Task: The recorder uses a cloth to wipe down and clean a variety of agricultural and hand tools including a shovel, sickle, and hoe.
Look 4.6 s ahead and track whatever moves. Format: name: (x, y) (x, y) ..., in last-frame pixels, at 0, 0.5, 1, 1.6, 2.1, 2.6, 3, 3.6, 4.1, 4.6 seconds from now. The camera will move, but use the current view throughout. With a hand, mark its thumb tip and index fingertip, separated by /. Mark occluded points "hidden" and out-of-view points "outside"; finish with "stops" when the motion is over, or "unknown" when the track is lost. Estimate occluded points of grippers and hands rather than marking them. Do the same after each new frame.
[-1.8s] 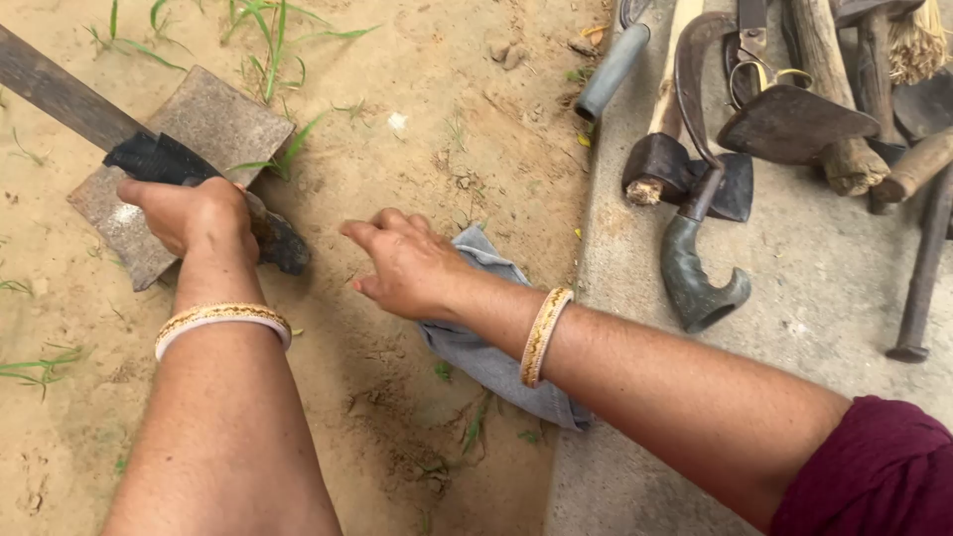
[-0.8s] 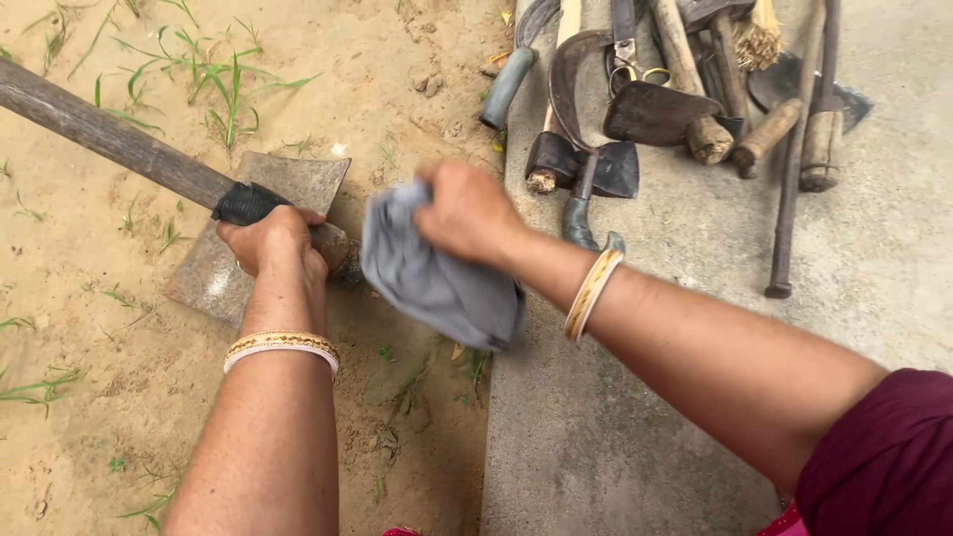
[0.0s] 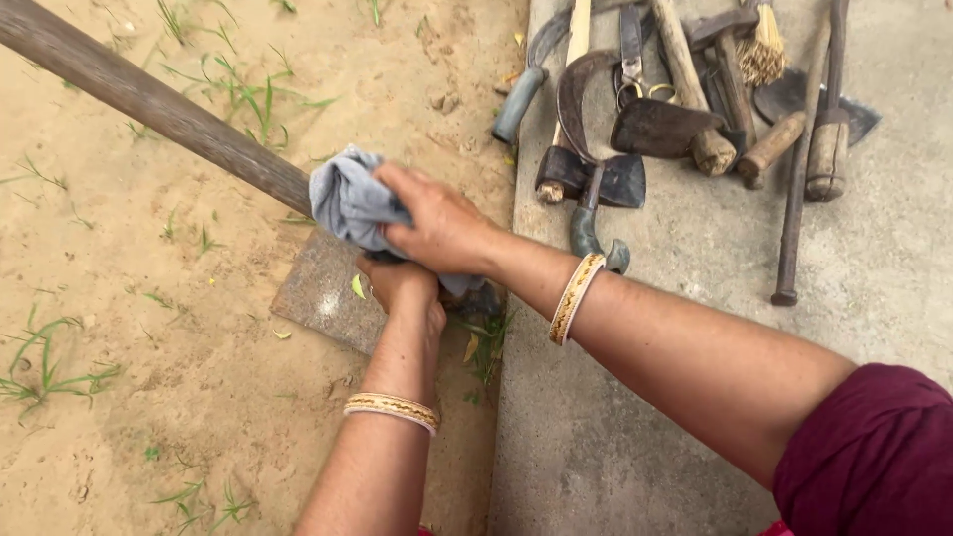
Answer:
long wooden-handled hoe: (305, 205) (343, 204) (358, 177) (358, 177) (344, 167) (330, 171) (348, 161) (394, 158) (412, 211) (430, 249)
grey-blue cloth: (369, 208) (429, 207) (440, 126) (432, 125) (401, 161) (400, 178) (425, 161) (464, 193) (483, 304) (480, 260)
left hand: (403, 234)/(377, 240) (420, 209)/(356, 211) (451, 122)/(439, 72) (390, 147)/(272, 120) (356, 160)/(308, 167) (341, 159)/(300, 168) (362, 145)/(325, 147) (420, 165)/(405, 160) (435, 209)/(424, 213) (392, 189)/(451, 199)
right hand: (392, 219)/(375, 174) (456, 223)/(452, 189) (444, 101)/(436, 96) (434, 120)/(425, 89) (396, 177)/(390, 151) (408, 186)/(403, 153) (431, 154)/(425, 120) (469, 168)/(460, 129) (450, 281)/(422, 224) (500, 273)/(472, 272)

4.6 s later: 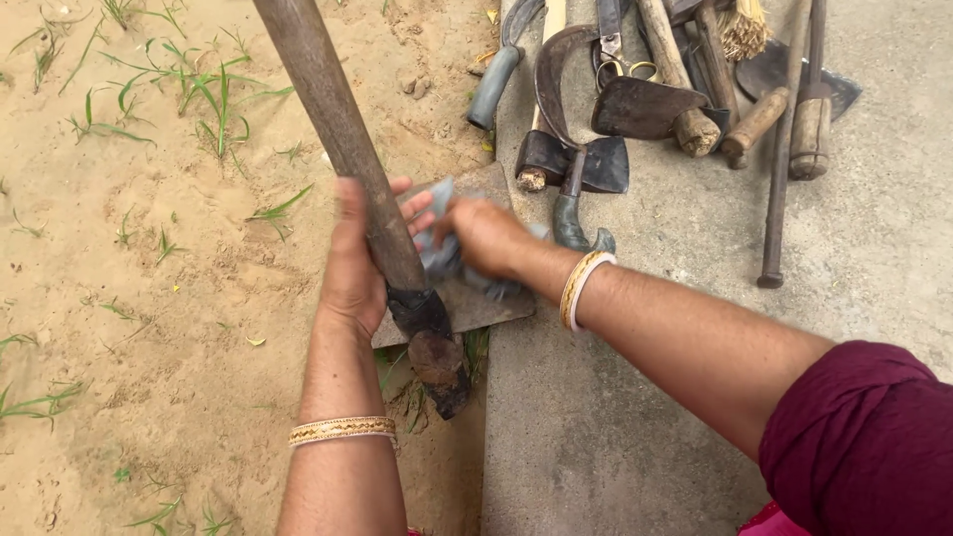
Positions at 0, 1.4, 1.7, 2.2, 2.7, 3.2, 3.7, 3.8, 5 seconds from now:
grey-blue cloth: (444, 246) (410, 259) (440, 265) (457, 184) (389, 232) (408, 225) (408, 235) (412, 232) (402, 238)
left hand: (342, 177)/(407, 185) (318, 221)/(321, 236) (388, 256)/(395, 230) (366, 248)/(362, 232) (343, 250)/(333, 239) (380, 266)/(364, 250) (331, 258)/(299, 250) (353, 253)/(337, 232) (344, 261)/(333, 260)
right hand: (466, 256)/(438, 258) (397, 235)/(371, 233) (463, 259)/(422, 261) (460, 241)/(416, 233) (419, 257)/(403, 236) (461, 258)/(437, 257) (453, 264)/(423, 237) (440, 275)/(413, 229) (437, 293)/(425, 275)

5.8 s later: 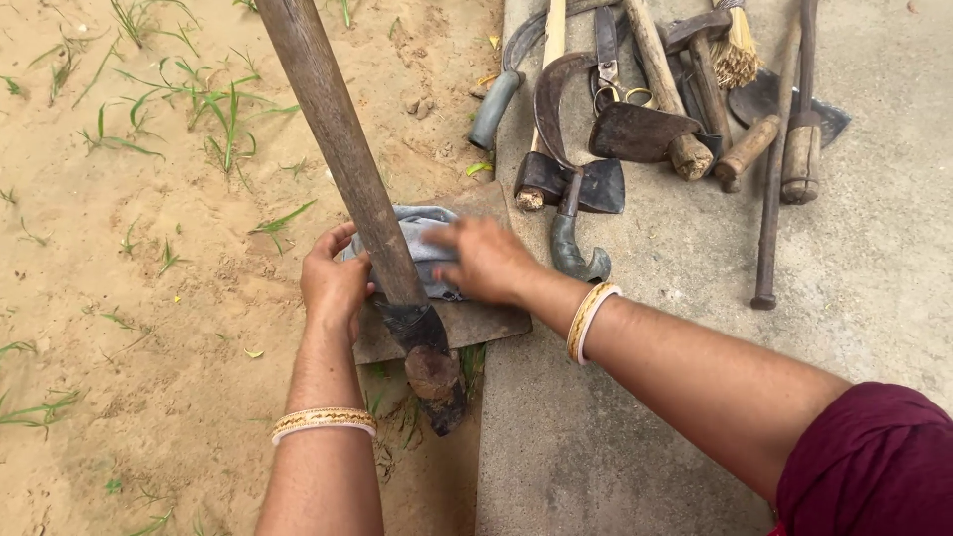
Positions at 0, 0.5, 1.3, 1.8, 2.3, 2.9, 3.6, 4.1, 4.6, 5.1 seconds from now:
grey-blue cloth: (414, 250) (426, 261) (430, 260) (398, 260) (466, 288) (455, 235) (435, 273) (455, 274) (434, 261) (405, 250)
left hand: (371, 253)/(355, 227) (401, 282)/(409, 274) (361, 279)/(378, 278) (333, 210)/(350, 220) (327, 187)/(379, 218) (301, 165)/(386, 177) (361, 237)/(395, 250) (384, 252)/(405, 256) (362, 265)/(353, 232) (360, 273)/(327, 249)
right hand: (434, 280)/(424, 240) (470, 292)/(440, 277) (494, 266)/(462, 249) (432, 267)/(406, 237) (463, 294)/(446, 291) (464, 209)/(437, 204) (456, 293)/(425, 268) (439, 222)/(433, 222) (431, 290)/(434, 256) (476, 272)/(443, 253)

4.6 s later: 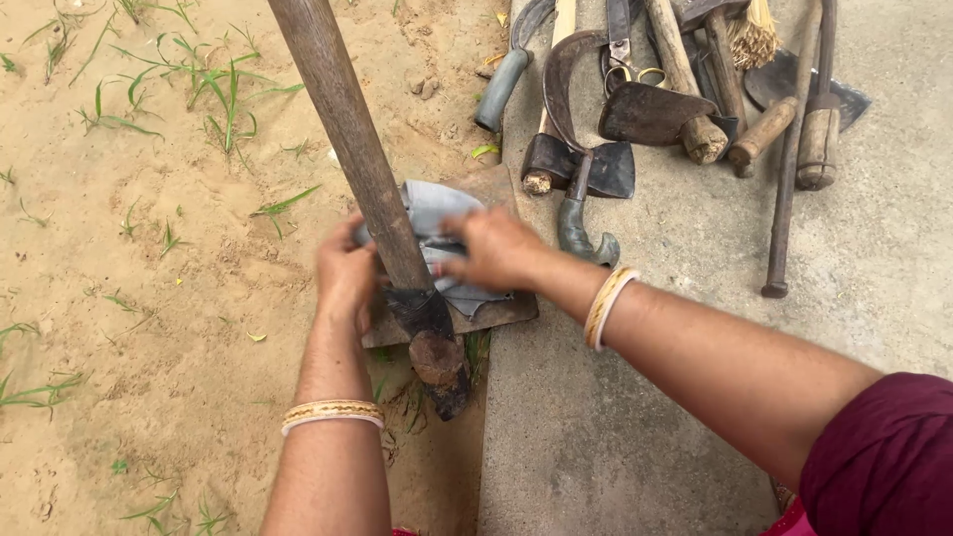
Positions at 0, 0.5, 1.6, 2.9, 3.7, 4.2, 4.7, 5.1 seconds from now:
long wooden-handled hoe: (392, 232) (399, 239) (371, 217) (404, 234) (401, 221) (338, 257) (292, 383) (280, 428)
grey-blue cloth: (441, 246) (412, 235) (430, 228) (489, 266) (492, 270) (455, 293) (402, 422) (404, 466)
left hand: (369, 249)/(360, 216) (367, 257)/(334, 233) (339, 204)/(343, 217) (381, 186)/(420, 235) (421, 197)/(408, 248) (353, 228)/(337, 278) (301, 360)/(289, 405) (265, 407)/(290, 438)
right hand: (437, 276)/(441, 241) (483, 258)/(450, 238) (476, 278)/(477, 258) (442, 238)/(422, 239) (421, 251)/(424, 236) (353, 268)/(372, 262) (293, 399)/(320, 393) (316, 498)/(298, 459)

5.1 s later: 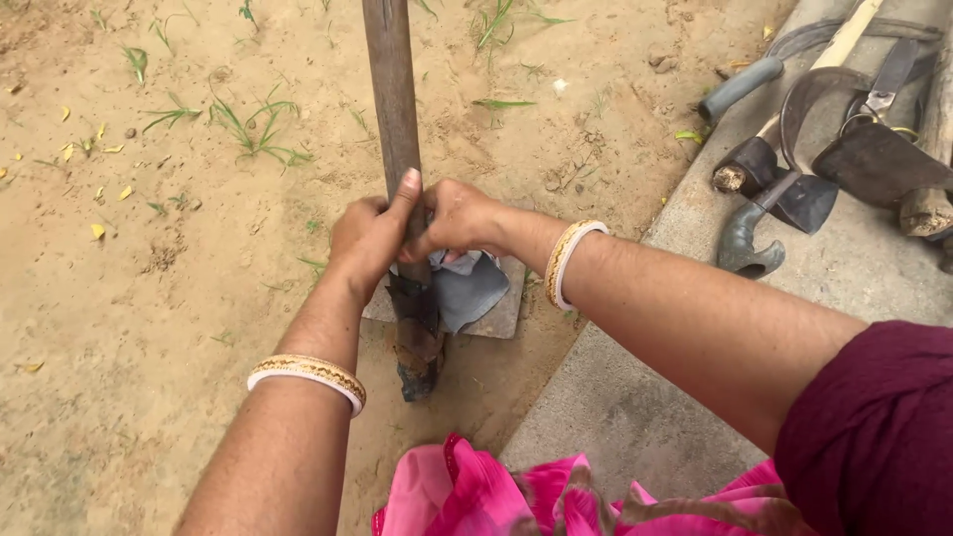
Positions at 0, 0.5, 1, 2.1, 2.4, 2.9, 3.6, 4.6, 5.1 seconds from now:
long wooden-handled hoe: (407, 208) (407, 211) (414, 203) (419, 200) (416, 201) (456, 175) (423, 194) (344, 231) (189, 359)
grey-blue cloth: (468, 287) (464, 289) (470, 268) (457, 183) (466, 199) (497, 199) (475, 206) (402, 237) (182, 330)
left hand: (413, 173)/(407, 223) (439, 198)/(408, 217) (444, 177)/(410, 190) (471, 210)/(425, 175) (465, 203)/(416, 167) (486, 168)/(458, 147) (454, 185)/(416, 163) (300, 172)/(323, 178) (166, 273)/(145, 298)
right hand: (405, 259)/(405, 236) (419, 239)/(416, 229) (445, 181)/(446, 173) (463, 84)/(453, 108) (482, 76)/(470, 108) (429, 110)/(442, 91) (388, 144)/(394, 111) (276, 194)/(290, 152) (139, 295)/(117, 264)

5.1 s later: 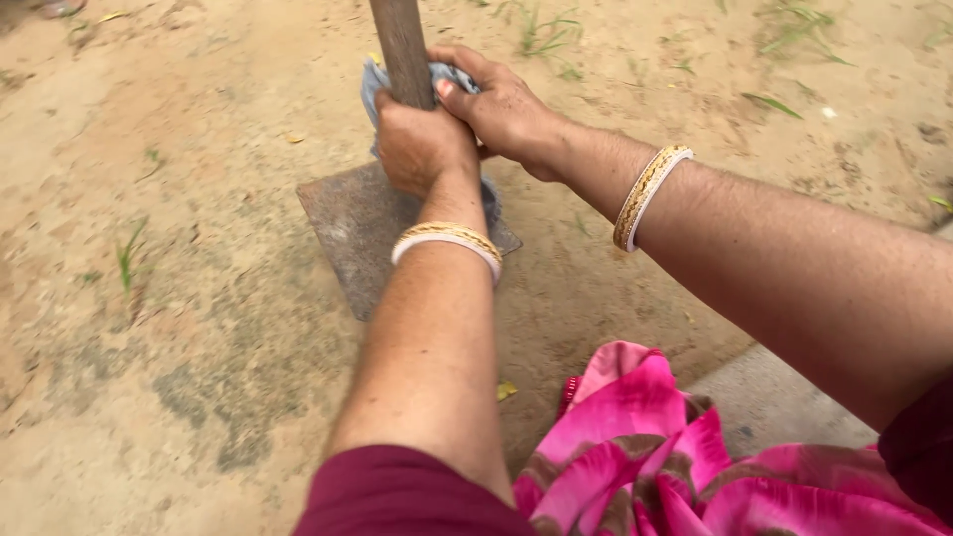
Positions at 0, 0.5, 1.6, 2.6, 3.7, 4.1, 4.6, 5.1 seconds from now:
long wooden-handled hoe: (421, 164) (324, 208) (151, 348) (157, 344) (140, 336) (125, 344) (112, 352) (104, 362)
grey-blue cloth: (439, 134) (344, 183) (239, 332) (276, 346) (215, 314) (184, 302) (96, 301) (177, 326)
left hand: (443, 86)/(410, 100) (331, 148)/(323, 156) (130, 303)/(94, 301) (217, 343)/(181, 353) (115, 310)/(22, 283) (142, 302)/outside outside outside/(3, 267)
right hand: (442, 84)/(424, 57) (331, 152)/(311, 125) (112, 290)/(66, 265) (195, 312)/(195, 321) (107, 257)/(129, 257) outside/(7, 240) (54, 244)/outside (106, 351)/outside

